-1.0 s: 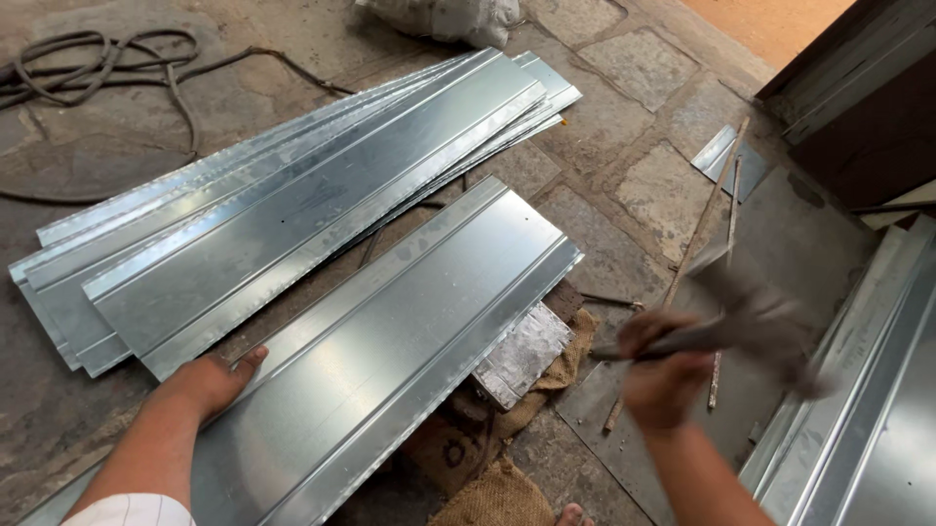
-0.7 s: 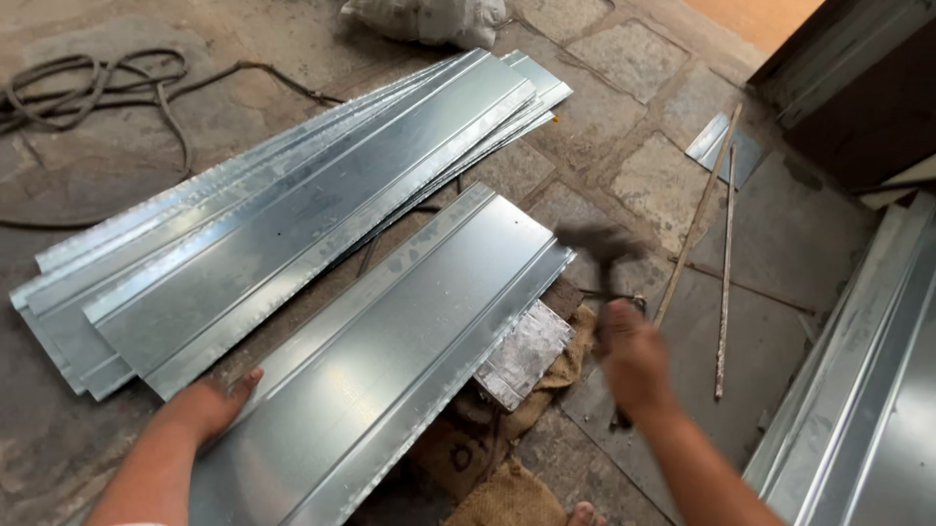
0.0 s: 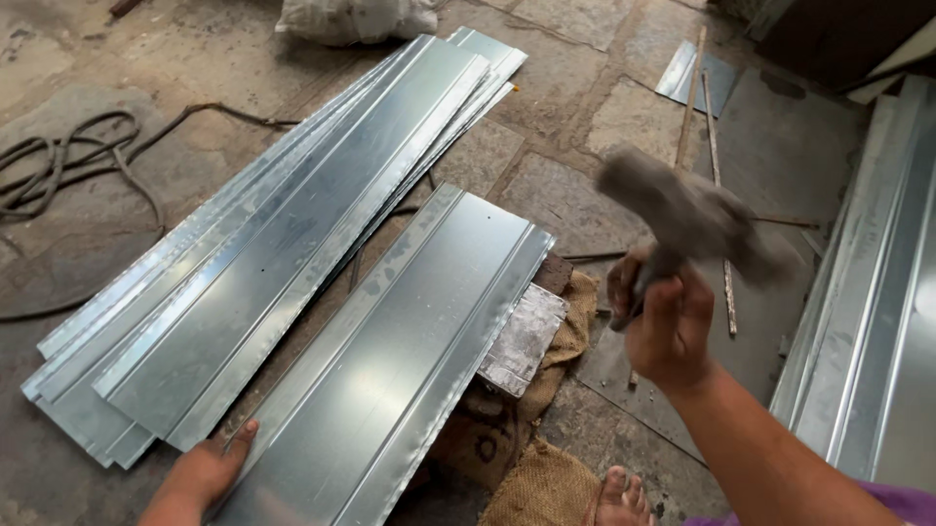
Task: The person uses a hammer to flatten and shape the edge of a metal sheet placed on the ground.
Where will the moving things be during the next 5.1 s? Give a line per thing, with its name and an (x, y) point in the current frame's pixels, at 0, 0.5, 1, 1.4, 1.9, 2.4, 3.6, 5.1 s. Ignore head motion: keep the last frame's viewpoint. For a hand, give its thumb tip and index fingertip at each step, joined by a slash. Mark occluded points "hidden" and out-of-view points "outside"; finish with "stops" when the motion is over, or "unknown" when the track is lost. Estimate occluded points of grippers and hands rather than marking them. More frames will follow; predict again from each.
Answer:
hammer: (665, 251) (554, 328) (569, 302) (739, 219) (659, 249) (619, 255) (690, 264) (572, 334)
ribbed galvanized metal sheet: (383, 373) (389, 378) (394, 369) (391, 380) (383, 395) (391, 391) (385, 377) (393, 367)
left hand: (253, 423)/(222, 445) (257, 435)/(229, 459) (329, 326)/(299, 349) (320, 337)/(292, 372) (314, 349)/(282, 380) (312, 356)/(270, 382) (295, 379)/(255, 410) (298, 378)/(267, 384)
right hand: (656, 298)/(617, 301) (553, 331)/(564, 350) (576, 311)/(584, 349) (735, 272)/(692, 284) (656, 295)/(631, 331) (637, 296)/(617, 324) (675, 300)/(636, 305) (569, 345)/(575, 372)

